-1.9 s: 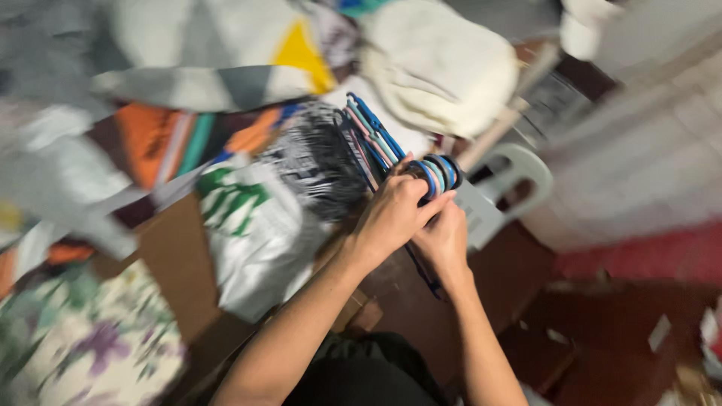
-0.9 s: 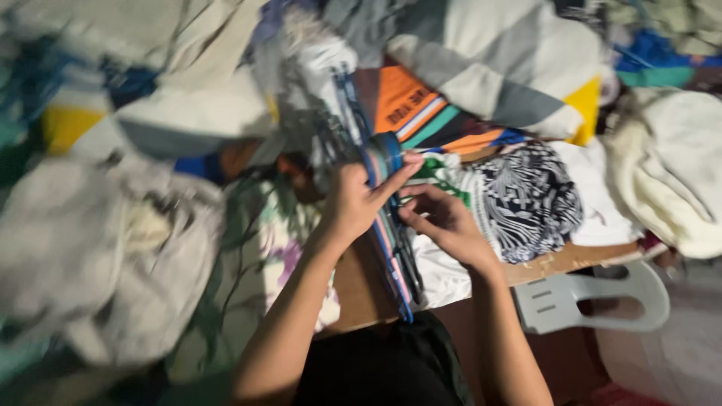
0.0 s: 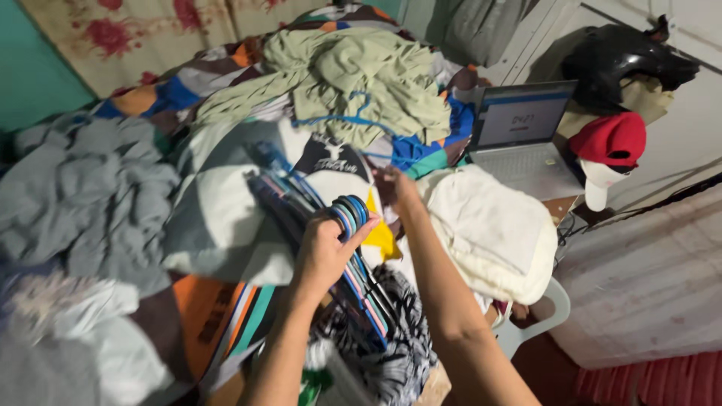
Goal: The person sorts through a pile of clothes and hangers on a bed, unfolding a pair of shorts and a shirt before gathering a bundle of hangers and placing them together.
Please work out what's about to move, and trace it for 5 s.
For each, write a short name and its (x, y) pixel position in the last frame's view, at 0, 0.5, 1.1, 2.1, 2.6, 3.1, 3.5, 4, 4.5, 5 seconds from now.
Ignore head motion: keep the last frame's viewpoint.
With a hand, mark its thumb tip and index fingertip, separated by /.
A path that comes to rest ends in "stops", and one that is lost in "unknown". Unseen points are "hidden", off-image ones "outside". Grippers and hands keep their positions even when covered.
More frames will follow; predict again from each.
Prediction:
bundle of plastic hangers: (327, 237) (323, 216) (308, 260) outside outside outside outside outside outside outside
blue plastic hanger: (354, 126) (354, 126) (363, 199) outside hidden hidden hidden hidden hidden hidden
left hand: (375, 222)/(364, 225) (381, 181)/(368, 187) (338, 231)/(340, 228) outside outside outside outside outside outside outside
right hand: (387, 164)/(383, 169) (385, 138)/(377, 141) (387, 268)/(378, 256) outside outside outside outside outside outside outside/(64, 404)

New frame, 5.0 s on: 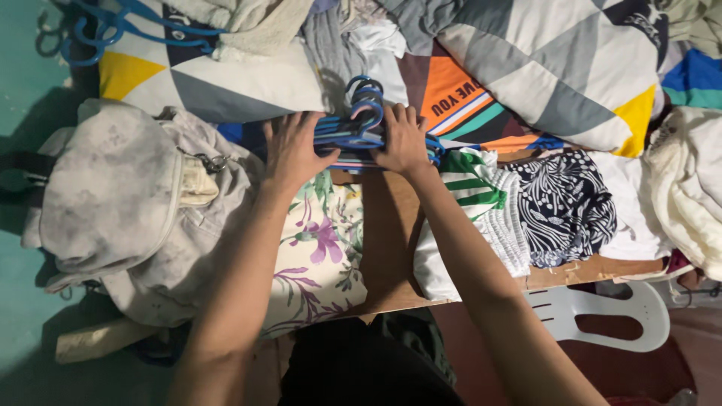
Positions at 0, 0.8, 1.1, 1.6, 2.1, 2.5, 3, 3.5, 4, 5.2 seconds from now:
bundle of plastic hangers: (355, 135) (367, 157) stops
white and green shorts: (472, 222) (471, 250) (472, 255) (477, 243) (480, 234) (471, 233) (471, 205) stops
gray shirt: (423, 16) (423, 16) (423, 16) (423, 16) (423, 16) (423, 16) (423, 16) (423, 16) (423, 16) outside
left hand: (336, 152)/(322, 113) (445, 259)/(448, 228) (471, 247)/(470, 201) (420, 198)/(403, 174) (400, 185)/(392, 183) (441, 219)/(447, 202) (457, 224)/(467, 195) (481, 87)/(480, 67) (474, 6)/outside outside
right hand: (374, 147)/(386, 103) (482, 227)/(520, 214) (492, 241)/(520, 216) (477, 229)/(503, 200) (418, 197)/(431, 184) (434, 223)/(454, 200) (448, 231)/(480, 208) (487, 108)/(507, 84) (471, 15)/outside outside

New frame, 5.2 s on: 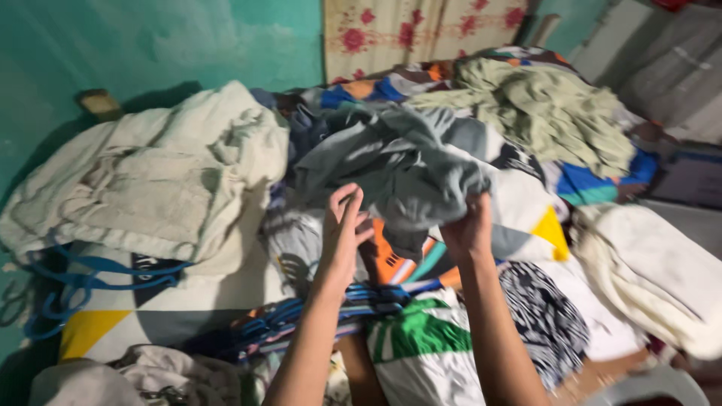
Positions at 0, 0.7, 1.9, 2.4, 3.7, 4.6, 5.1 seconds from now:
gray shirt: (395, 169) (430, 342) outside outside outside outside outside
left hand: (362, 194)/(359, 185) outside/(407, 370) outside outside outside outside outside
right hand: (467, 193)/(451, 174) (493, 360)/(485, 340) outside outside outside outside outside

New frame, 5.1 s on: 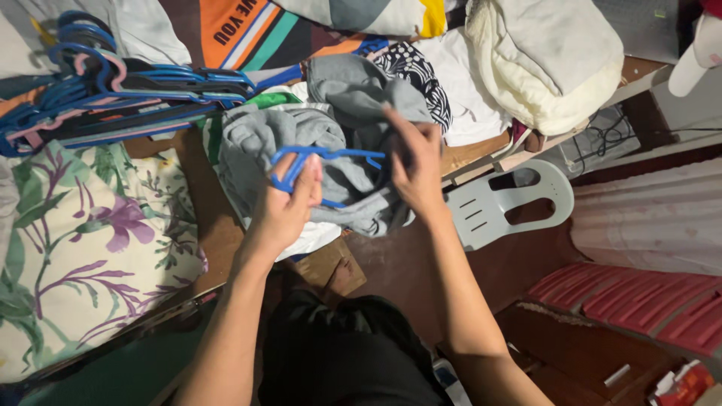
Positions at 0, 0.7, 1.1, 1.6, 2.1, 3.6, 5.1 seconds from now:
gray shirt: (327, 152) (329, 159) (340, 160) (337, 149) (337, 149) (310, 132) (511, 295)
blue plastic hanger: (333, 175) (347, 186) (343, 187) (296, 140) (135, 111) hidden hidden
left hand: (309, 159)/(313, 177) (341, 165)/(341, 189) (300, 183)/(308, 202) (144, 174)/(190, 192) outside (257, 144)/(255, 127) (476, 244)/(481, 230)
right hand: (389, 144)/(385, 112) (408, 134)/(418, 142) (453, 136)/(457, 152) (427, 136)/(413, 112) (292, 72)/(284, 74) (339, 185)/(354, 151) (535, 356)/(553, 346)

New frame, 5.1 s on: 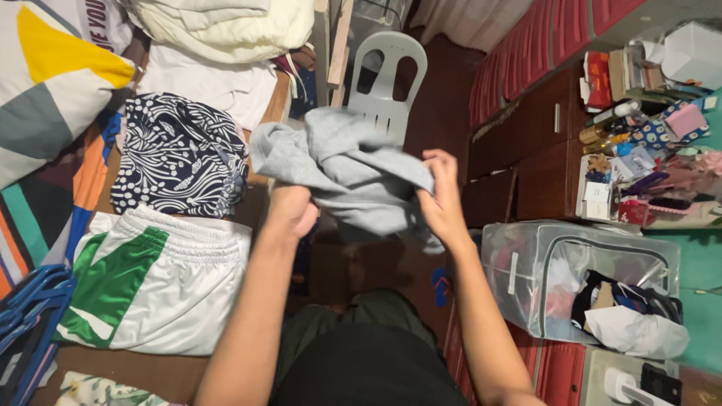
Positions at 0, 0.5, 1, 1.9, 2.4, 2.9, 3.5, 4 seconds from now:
gray shirt: (350, 171) (348, 183) (357, 180) (361, 175) (393, 188) (403, 181) (356, 215) (367, 206)
left hand: (309, 163)/(308, 149) (336, 183)/(345, 176) (336, 180)/(334, 162) (311, 145)/(300, 126) (366, 206)/(352, 179) (366, 200)/(369, 195) (324, 203)/(312, 191) (358, 219)/(351, 220)
right hand: (421, 189)/(421, 169) (366, 192)/(352, 174) (371, 189)/(359, 161) (398, 144)/(396, 157) (406, 162)/(403, 145) (427, 148)/(463, 122) (375, 193)/(370, 200) (367, 204)/(364, 206)

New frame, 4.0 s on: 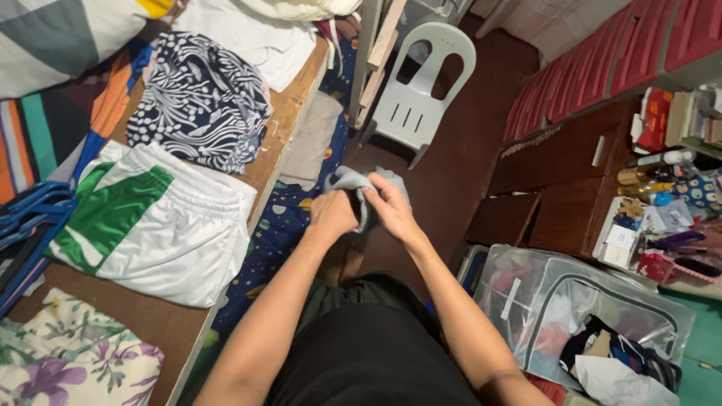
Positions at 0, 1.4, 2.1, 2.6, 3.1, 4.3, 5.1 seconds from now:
gray shirt: (361, 192) (360, 187) (366, 181) (363, 185) (346, 188) (368, 177) (330, 154)
left hand: (354, 204)/(346, 204) (336, 179)/(346, 172) (342, 173)/(340, 174) (343, 176)/(348, 168) (322, 178)/(335, 170) (345, 149)/(348, 157) (312, 146)/(323, 146)
right hand: (362, 190)/(359, 192) (373, 183)/(373, 175) (400, 161)/(393, 165) (365, 183)/(375, 174) (356, 193)/(361, 183) (411, 151)/(409, 148) (353, 162)/(347, 151)

